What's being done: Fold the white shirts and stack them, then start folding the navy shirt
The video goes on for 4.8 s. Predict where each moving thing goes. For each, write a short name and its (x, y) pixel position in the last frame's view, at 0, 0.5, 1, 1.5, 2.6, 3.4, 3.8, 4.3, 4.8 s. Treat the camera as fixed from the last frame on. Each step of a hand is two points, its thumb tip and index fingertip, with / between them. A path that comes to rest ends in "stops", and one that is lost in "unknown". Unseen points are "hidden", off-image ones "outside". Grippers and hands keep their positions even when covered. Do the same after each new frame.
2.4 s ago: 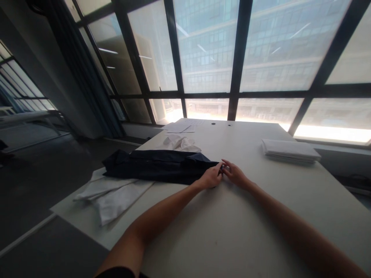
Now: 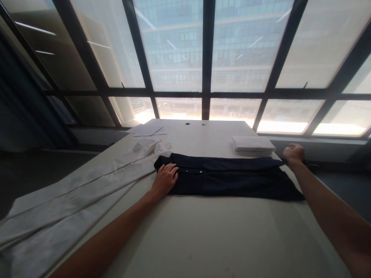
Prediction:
loose white shirt: (96, 185) (96, 185) (91, 191) (81, 185) (81, 191) stops
left hand: (177, 173)/(180, 169) (178, 174)/(182, 168) (155, 170)/(157, 163) (141, 161)/(141, 157) (182, 172)/(183, 165) (188, 178)/(191, 172) (189, 180)/(190, 179) (188, 178)/(188, 172) (181, 173)/(181, 165)
right hand: (288, 146)/(289, 143) (251, 164)/(254, 160) (262, 167)/(264, 162) (260, 167)/(259, 162) (233, 177)/(232, 168) (236, 175)/(235, 167) (235, 178)/(231, 175) (235, 179)/(232, 177) (236, 180)/(230, 175)

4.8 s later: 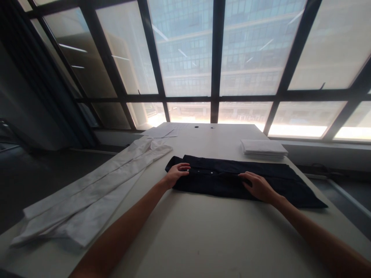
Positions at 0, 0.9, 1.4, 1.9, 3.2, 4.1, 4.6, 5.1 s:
navy button-up shirt: (238, 179) (240, 191) (238, 191) (240, 196) (240, 201) (234, 200) (225, 211) (227, 210)
left hand: (190, 173)/(190, 165) (188, 198)/(192, 193) (194, 205)/(200, 193) (194, 203)/(198, 188) (192, 195)/(197, 196) (186, 234)/(198, 201) (181, 192)/(188, 178) (177, 175)/(189, 167)
right hand: (244, 182)/(238, 177) (280, 220)/(276, 218) (288, 208)/(285, 208) (288, 216)/(307, 231) (222, 269)/(209, 253) (234, 203)/(231, 188) (255, 184)/(250, 178) (266, 183)/(255, 178)

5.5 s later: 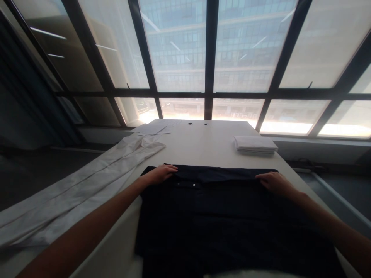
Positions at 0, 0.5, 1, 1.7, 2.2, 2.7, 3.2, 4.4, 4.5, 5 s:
navy button-up shirt: (220, 215) (217, 204) (217, 202) (216, 201) (216, 203) (214, 202) (219, 202) stops
left hand: (171, 175)/(179, 173) (175, 153)/(177, 149) (193, 160)/(194, 158) (203, 160)/(200, 154) (214, 169)/(213, 161) (212, 173)/(214, 165) (213, 172)/(214, 165) (213, 172)/(213, 164) (209, 169)/(209, 162) (191, 160)/(189, 155)
right hand: (261, 180)/(255, 179) (250, 157)/(248, 154) (239, 165)/(237, 160) (240, 165)/(241, 159) (239, 163)/(244, 156) (223, 168)/(223, 160) (254, 161)/(260, 156) (245, 162)/(248, 157) stops

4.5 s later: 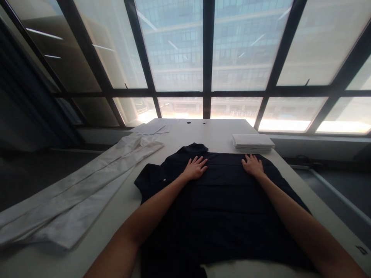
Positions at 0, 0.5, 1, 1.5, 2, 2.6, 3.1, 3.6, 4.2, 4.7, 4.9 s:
left hand: (207, 167)/(207, 160) (189, 158)/(187, 153) (195, 157)/(192, 151) (200, 148)/(194, 145) (201, 144)/(196, 140) (197, 174)/(196, 166) (196, 174)/(195, 165) unknown
right hand: (242, 159)/(246, 155) (243, 159)/(246, 155) (243, 159)/(246, 155) (243, 159)/(246, 155) (243, 159)/(245, 155) (243, 159)/(245, 155) (233, 161)/(237, 155) (208, 178)/(211, 169) (270, 178)/(271, 171) (266, 180)/(267, 169) (221, 190)/(222, 177)

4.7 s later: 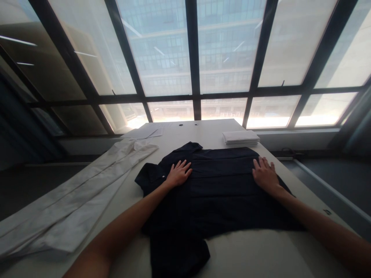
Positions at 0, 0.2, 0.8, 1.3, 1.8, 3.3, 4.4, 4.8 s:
left hand: (192, 170)/(191, 163) (191, 169)/(190, 163) (191, 169)/(191, 163) (191, 169)/(190, 163) (204, 188)/(211, 178) (147, 247)/(166, 225) (162, 227)/(170, 203) (179, 232)/(188, 209)
right hand: (254, 169)/(254, 160) (215, 182)/(216, 171) (232, 182)/(235, 171) (269, 177)/(274, 170) (246, 186)/(244, 176) (211, 246)/(188, 243) (204, 217)/(199, 192) (197, 269)/(181, 235)

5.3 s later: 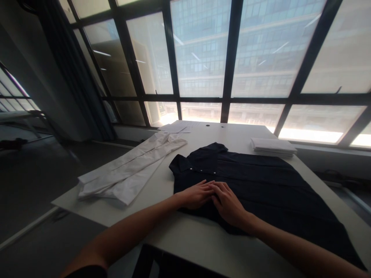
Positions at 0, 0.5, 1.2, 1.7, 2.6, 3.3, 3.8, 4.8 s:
left hand: (212, 198)/(223, 190) (205, 187)/(209, 175) (211, 202)/(222, 190) (210, 194)/(215, 180) unknown
right hand: (214, 197)/(206, 186) (213, 212)/(209, 193) (211, 216)/(206, 203) (216, 203)/(215, 211) (222, 190)/(222, 179) (217, 200)/(212, 185) stops

